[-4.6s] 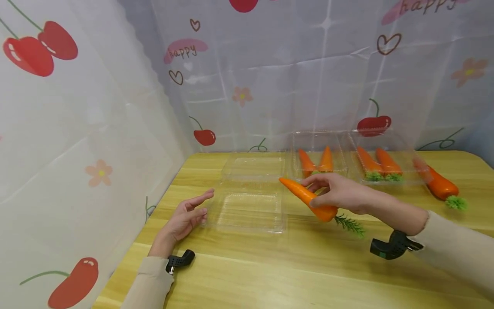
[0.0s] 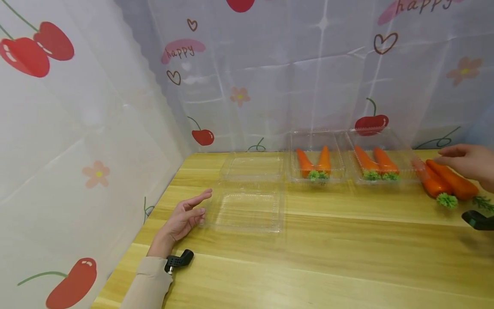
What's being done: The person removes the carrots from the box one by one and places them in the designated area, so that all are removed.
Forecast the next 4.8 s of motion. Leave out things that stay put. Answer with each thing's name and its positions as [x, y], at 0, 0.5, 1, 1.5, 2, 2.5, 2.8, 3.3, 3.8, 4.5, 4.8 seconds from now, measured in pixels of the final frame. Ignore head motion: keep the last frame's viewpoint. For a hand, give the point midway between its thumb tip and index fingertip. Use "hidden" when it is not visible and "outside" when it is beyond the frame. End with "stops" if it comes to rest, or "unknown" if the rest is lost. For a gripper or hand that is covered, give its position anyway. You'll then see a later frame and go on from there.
empty clear plastic clamshell box: [250, 195] [250, 195] [250, 195] [250, 195] [250, 195] [250, 195] [246, 196] [235, 195] [225, 192] [210, 190] [204, 189]
left hand: [210, 202] [210, 202] [210, 202] [209, 203] [209, 203] [207, 203] [205, 203] [196, 200] [185, 198] [171, 195] [166, 195]

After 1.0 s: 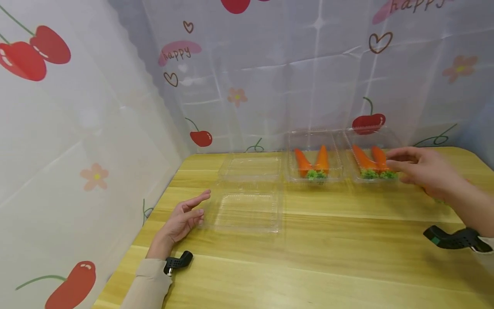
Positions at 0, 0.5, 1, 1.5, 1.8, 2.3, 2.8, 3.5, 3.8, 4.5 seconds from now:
empty clear plastic clamshell box: [249, 195] [249, 195] [249, 195] [249, 195] [245, 196] [234, 195] [224, 193] [209, 192] [203, 191] [192, 189]
left hand: [208, 204] [208, 204] [208, 204] [205, 204] [204, 204] [195, 201] [184, 200] [170, 197] [164, 197] [153, 198]
right hand: [385, 161] [342, 182] [308, 203] [286, 206] [278, 207] [265, 205] [251, 203] [233, 200] [227, 199] [214, 197]

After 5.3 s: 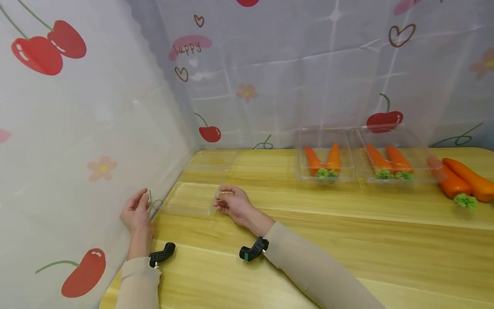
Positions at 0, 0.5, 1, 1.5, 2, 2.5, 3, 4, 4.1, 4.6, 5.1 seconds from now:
light orange toy carrot: [333, 159] [333, 159] [333, 159] [333, 159] [333, 159] [333, 159] [333, 159] [333, 159] [334, 159] [330, 160] [322, 160]
dark orange toy carrot: [313, 160] [313, 160] [313, 160] [313, 160] [313, 160] [313, 160] [313, 160] [313, 160] [313, 160] [309, 163] [303, 167]
left hand: [149, 190] [145, 185] [160, 180] [184, 176] [217, 172] [249, 175] [273, 177] [297, 166] [297, 166] [295, 170] [293, 174]
right hand: [220, 192] [223, 193] [244, 193] [265, 195] [283, 197] [298, 199] [311, 200] [314, 181] [314, 181] [309, 183] [306, 188]

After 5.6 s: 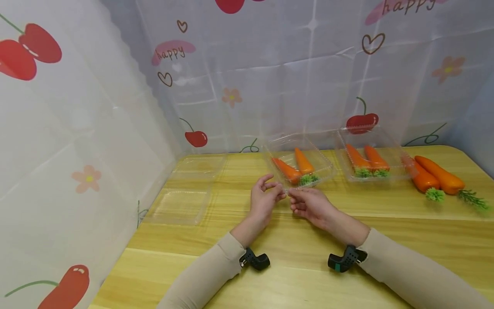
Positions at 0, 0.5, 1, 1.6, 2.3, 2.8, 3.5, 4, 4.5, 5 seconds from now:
clear plastic clamshell box with carrots: [299, 162] [296, 166] [294, 170] [293, 174] [292, 177] [293, 180] stops
light orange toy carrot: [303, 162] [300, 164] [297, 167] [295, 170] [290, 173] [289, 177] stops
dark orange toy carrot: [287, 171] [286, 174] [284, 179] [285, 183] [285, 188] [287, 193] stops
left hand: [281, 180] [276, 178] [267, 177] [258, 176] [254, 181] [255, 187] [257, 195] stops
right hand: [291, 192] [294, 197] [300, 203] [312, 204] [326, 204] [334, 204] [336, 202] [342, 204] [338, 207] [338, 207]

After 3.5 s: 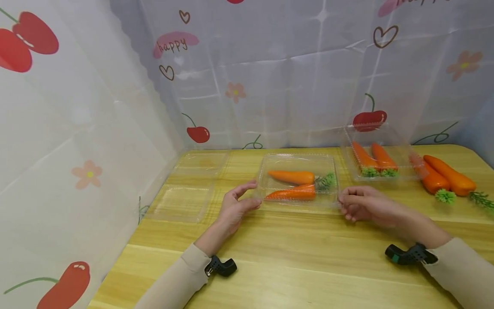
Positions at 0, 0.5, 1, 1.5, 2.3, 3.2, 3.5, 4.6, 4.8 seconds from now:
right hand: [342, 202] [349, 205] [344, 208] [344, 207] [341, 204] [347, 194] [348, 186] [346, 148] [344, 147]

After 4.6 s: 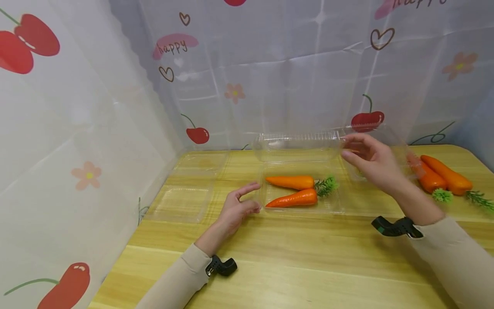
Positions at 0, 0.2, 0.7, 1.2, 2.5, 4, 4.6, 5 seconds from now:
clear plastic clamshell box with carrots: [300, 176] [300, 175] [300, 175] [299, 178] [297, 193] stops
light orange toy carrot: [293, 182] [293, 182] [294, 185] [292, 187] [290, 197] stops
dark orange toy carrot: [295, 199] [295, 199] [296, 202] [293, 206] [291, 217] stops
right hand: [345, 148] [342, 147] [337, 148] [332, 155] [329, 169] [322, 165] [300, 175] [296, 184]

